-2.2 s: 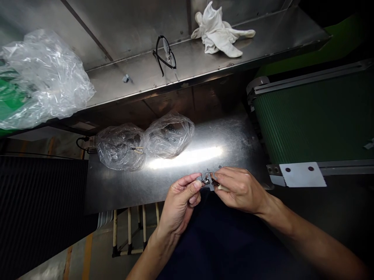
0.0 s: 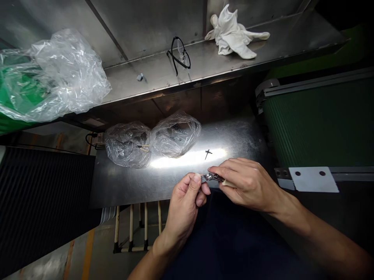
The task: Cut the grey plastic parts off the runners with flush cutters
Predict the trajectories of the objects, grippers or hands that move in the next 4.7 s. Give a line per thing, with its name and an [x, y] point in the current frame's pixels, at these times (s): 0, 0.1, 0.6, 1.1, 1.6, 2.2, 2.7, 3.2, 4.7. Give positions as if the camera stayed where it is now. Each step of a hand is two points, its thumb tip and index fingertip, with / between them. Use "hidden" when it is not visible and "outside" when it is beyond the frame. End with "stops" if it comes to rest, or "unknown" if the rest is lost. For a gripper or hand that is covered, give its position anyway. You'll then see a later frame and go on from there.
flush cutters with cream handles: [219, 179] [222, 175] [232, 172] [232, 174] [229, 174] [230, 174] [230, 179] [231, 180] [232, 171]
small grey plastic part: [203, 179] [203, 177] [206, 176] [206, 175] [205, 173] [206, 174] [212, 176] [213, 177] [217, 174]
small grey plastic part: hidden hidden [201, 189] [202, 187] [200, 188] [203, 185] [205, 187] [207, 188] [211, 187]
left hand: [199, 173]/[207, 188] [200, 173]/[208, 180] [205, 173]/[210, 172] [205, 173]/[206, 174] [201, 171]/[205, 171] [202, 169]/[208, 174] [208, 173]/[211, 177] [208, 173]/[214, 179] [214, 174]/[219, 179]
right hand: [224, 177]/[209, 172] [222, 176]/[211, 169] [222, 175]/[218, 168] [226, 178]/[218, 169] [222, 177]/[216, 170] [223, 178]/[217, 169] [217, 184]/[214, 170] [218, 182]/[214, 169] [221, 176]/[216, 164]

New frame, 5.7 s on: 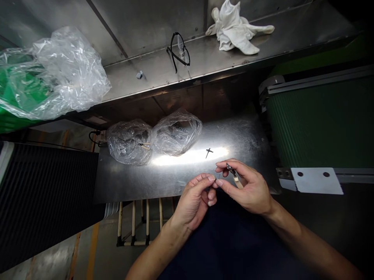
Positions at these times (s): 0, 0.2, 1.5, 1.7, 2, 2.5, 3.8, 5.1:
flush cutters with cream handles: [234, 173] [232, 173] [238, 164] [235, 163] [238, 169] [230, 180] [228, 181] [231, 180]
small grey plastic part: [215, 181] [220, 175] hidden hidden [231, 167] hidden hidden hidden
left hand: [214, 176]/[215, 182] [216, 175]/[216, 181] [209, 171]/[210, 169] [208, 172]/[214, 168] [210, 176]/[211, 167] [214, 179]/[214, 173] stops
right hand: [219, 179]/[217, 165] [220, 178]/[217, 165] [230, 164]/[231, 160] [226, 163]/[227, 158] [231, 172]/[228, 162] [235, 179]/[221, 170] [233, 177]/[220, 170] [238, 178]/[226, 168]

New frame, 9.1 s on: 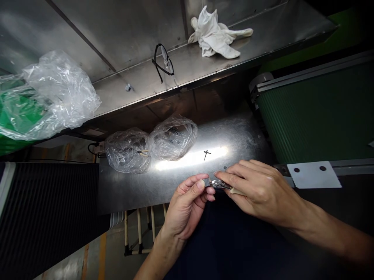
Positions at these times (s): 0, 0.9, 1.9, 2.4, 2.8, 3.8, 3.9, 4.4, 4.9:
left hand: [205, 182]/[206, 177] [205, 180]/[205, 175] [204, 179]/[206, 175] [204, 180]/[205, 175] [204, 180]/[205, 176] [200, 179]/[204, 176] [199, 177]/[203, 177] [200, 176]/[204, 184] [203, 176]/[207, 186]

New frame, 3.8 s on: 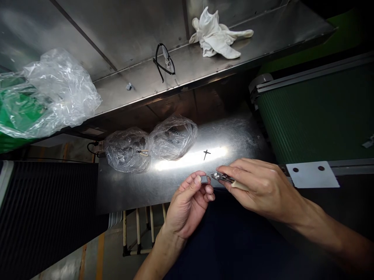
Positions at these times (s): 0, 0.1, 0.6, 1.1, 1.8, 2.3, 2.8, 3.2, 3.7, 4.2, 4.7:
left hand: [201, 178]/[204, 175] [200, 176]/[204, 176] [201, 174]/[204, 183] [203, 175]/[208, 185] [206, 176]/[211, 181] [205, 177]/[207, 178] [203, 176]/[206, 178] [204, 178]/[208, 176] [205, 178]/[209, 176] stops
right hand: [226, 178]/[219, 172] [225, 180]/[217, 173] [223, 181]/[216, 175] [223, 180]/[216, 172] [213, 183]/[211, 175] [218, 185]/[211, 175] [227, 182]/[217, 172] [228, 181]/[217, 171] [228, 180]/[218, 172] stops

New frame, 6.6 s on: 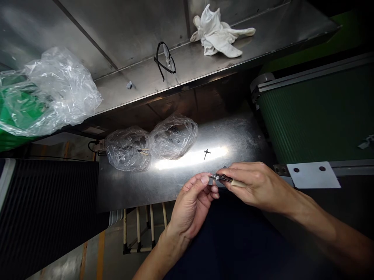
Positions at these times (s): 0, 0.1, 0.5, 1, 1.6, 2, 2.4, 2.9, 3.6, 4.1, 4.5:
flush cutters with cream handles: [226, 180] [228, 177] [231, 173] [239, 169] [250, 166] [242, 166] [229, 165] [228, 164] [229, 165] [236, 164] hidden
small grey plastic part: hidden hidden hidden hidden [230, 168] [230, 168] hidden hidden [219, 170] [223, 169] hidden
small grey plastic part: [211, 181] [210, 181] [211, 180] [213, 182] [215, 182] [205, 179] hidden hidden [212, 176] [216, 172] hidden
small grey plastic part: hidden hidden hidden [226, 167] [226, 167] [226, 167] hidden hidden [218, 173] [222, 173] hidden
left hand: [207, 177]/[211, 176] [207, 177]/[211, 176] [207, 177]/[211, 175] [211, 180]/[214, 175] [215, 181]/[216, 174] [205, 178]/[205, 175] [218, 181]/[213, 175] [214, 174]/[211, 172] [222, 179]/[218, 172] [214, 179]/[216, 174] unknown
right hand: [227, 180]/[218, 179] [227, 178]/[218, 177] [227, 174]/[220, 170] [232, 171]/[227, 164] [241, 169]/[239, 161] [238, 166]/[240, 164] [226, 169]/[229, 165] [223, 166]/[224, 163] [218, 171]/[219, 169] [221, 175]/[218, 171] unknown

